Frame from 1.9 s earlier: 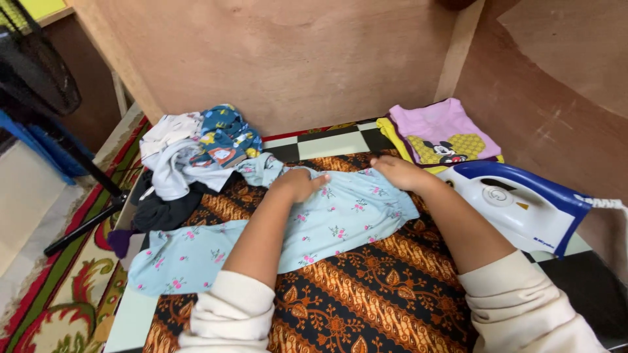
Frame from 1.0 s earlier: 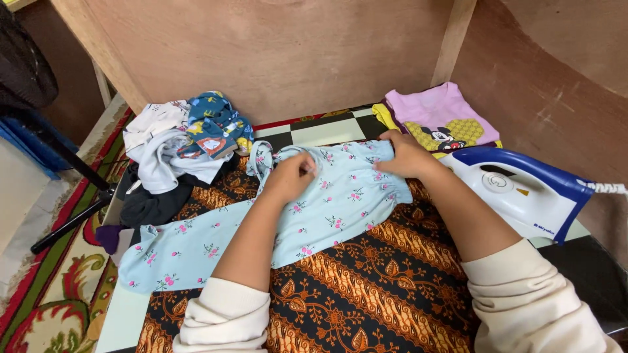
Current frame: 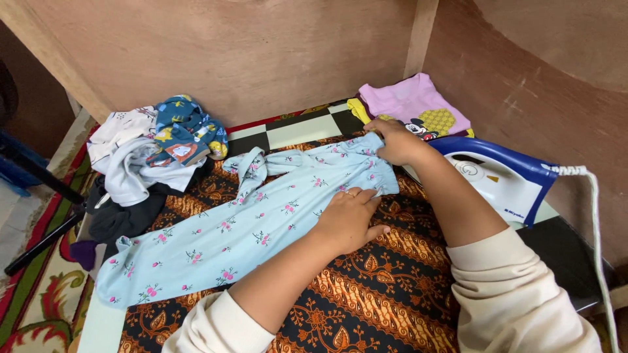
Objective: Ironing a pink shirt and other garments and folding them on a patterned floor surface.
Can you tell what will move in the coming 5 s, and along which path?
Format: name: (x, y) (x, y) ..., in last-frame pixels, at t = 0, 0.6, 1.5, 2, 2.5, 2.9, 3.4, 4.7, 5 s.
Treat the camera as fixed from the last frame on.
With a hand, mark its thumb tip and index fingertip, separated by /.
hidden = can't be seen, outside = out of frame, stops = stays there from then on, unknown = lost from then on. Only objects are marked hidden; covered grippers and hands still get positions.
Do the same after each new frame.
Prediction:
light blue floral pants: (270, 214) (299, 222) (277, 217) (272, 214) (300, 214) (264, 215) (263, 212) (303, 205) (303, 201)
left hand: (387, 229)/(378, 196) (327, 178)/(322, 162) (265, 183)/(226, 170) (262, 182)/(224, 161) (311, 200)/(305, 174) (375, 236)/(375, 208) (368, 232)/(370, 206) (151, 241)/(118, 234) (154, 243)/(140, 235)
right hand: (379, 154)/(366, 129) (360, 149)/(359, 129) (323, 162)/(335, 134) (321, 159)/(331, 131) (357, 144)/(357, 139) (372, 153)/(372, 145) (381, 140)/(381, 123) (197, 287)/(195, 278) (174, 277)/(169, 272)

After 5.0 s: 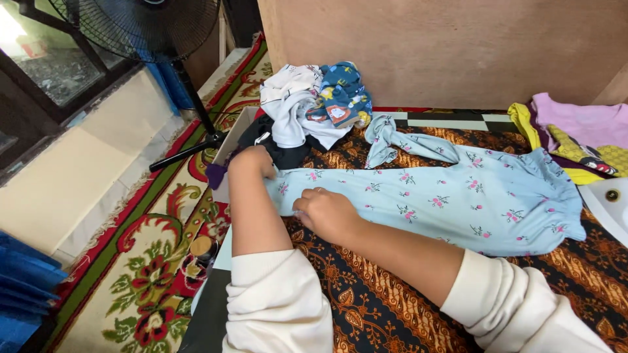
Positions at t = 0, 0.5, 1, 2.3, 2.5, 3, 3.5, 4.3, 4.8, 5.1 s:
light blue floral pants: (427, 198) (430, 202) (397, 211) (416, 195) (422, 208) (410, 206) (376, 218) (410, 215) stops
white and blue electric iron: (610, 204) (610, 204) (610, 204) (610, 204) (610, 204) (610, 204) (610, 204) (610, 204) (610, 204) outside
left hand: (274, 183)/(264, 172) (277, 182)/(265, 161) (389, 168)/(389, 152) (386, 257)/(384, 239) (388, 245)/(388, 240) (336, 208)/(336, 205) (360, 191)/(345, 190) (424, 201)/(425, 173) (462, 219)/(465, 183) (602, 283)/(619, 232)
right hand: (301, 218)/(298, 212) (301, 226)/(301, 222) (419, 175)/(415, 171) (421, 252)/(421, 249) (429, 248)/(425, 253) (362, 255)/(356, 236) (385, 217)/(381, 213) (429, 209)/(435, 168) (564, 176)/(570, 154) outside

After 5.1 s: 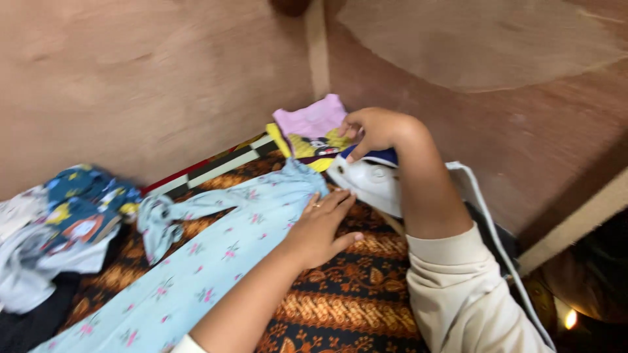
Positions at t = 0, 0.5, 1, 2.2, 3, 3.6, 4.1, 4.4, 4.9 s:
white and blue electric iron: (385, 178) (383, 177) (281, 189) (291, 207) (287, 205) (280, 250) (306, 225) (290, 252) (300, 217)
left hand: (359, 238)/(351, 194) (362, 229)/(354, 190) (202, 243)/(205, 236) (214, 248)/(208, 228) (217, 255)/(214, 230) stops
right hand: (353, 163)/(342, 135) (371, 167)/(354, 143) (267, 185)/(235, 166) (257, 213)/(262, 191) (252, 206)/(262, 181) (246, 264)/(242, 242) (282, 236)/(276, 223) (265, 267)/(252, 246) (269, 226)/(270, 209)

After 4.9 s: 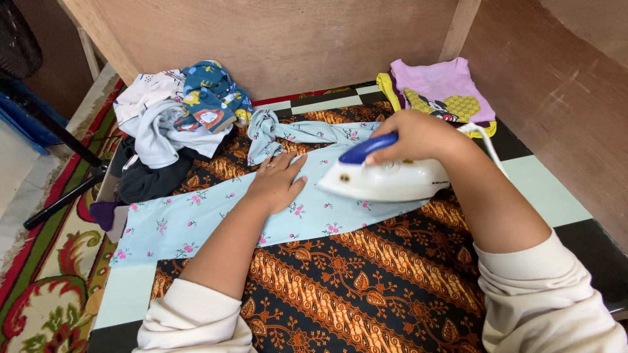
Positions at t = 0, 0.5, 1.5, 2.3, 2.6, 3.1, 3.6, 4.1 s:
white and blue electric iron: (388, 174) (357, 166) (374, 159) (370, 180) (349, 206) (372, 194) (369, 182) (355, 181)
left hand: (304, 179)/(303, 155) (289, 165)/(300, 150) (277, 170)/(273, 164) (278, 172)/(269, 166) (278, 172)/(269, 167) (278, 170)/(269, 165) (276, 169)/(268, 164) (270, 170)/(258, 171)
right hand: (372, 167)/(373, 153) (337, 159)/(345, 132) (353, 146)/(367, 123) (356, 175)/(355, 153) (335, 202)/(332, 183) (362, 194)/(354, 175) (351, 178)/(350, 160) (335, 175)/(341, 154)

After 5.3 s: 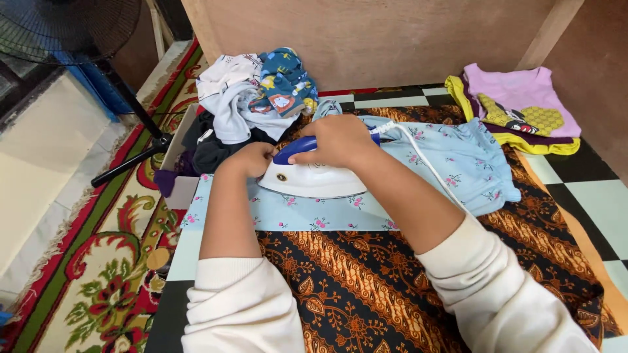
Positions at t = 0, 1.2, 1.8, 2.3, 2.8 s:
white and blue electric iron: (319, 172) (320, 203) (441, 200) (428, 170) (439, 163)
left hand: (276, 165)/(277, 163) (284, 181)/(284, 164) (287, 182)/(285, 163) (365, 160)/(357, 133) (374, 198)/(364, 154)
right hand: (294, 167)/(306, 144) (297, 202)/(307, 179) (429, 200)/(437, 185) (407, 167)/(422, 147) (423, 150)/(438, 131)

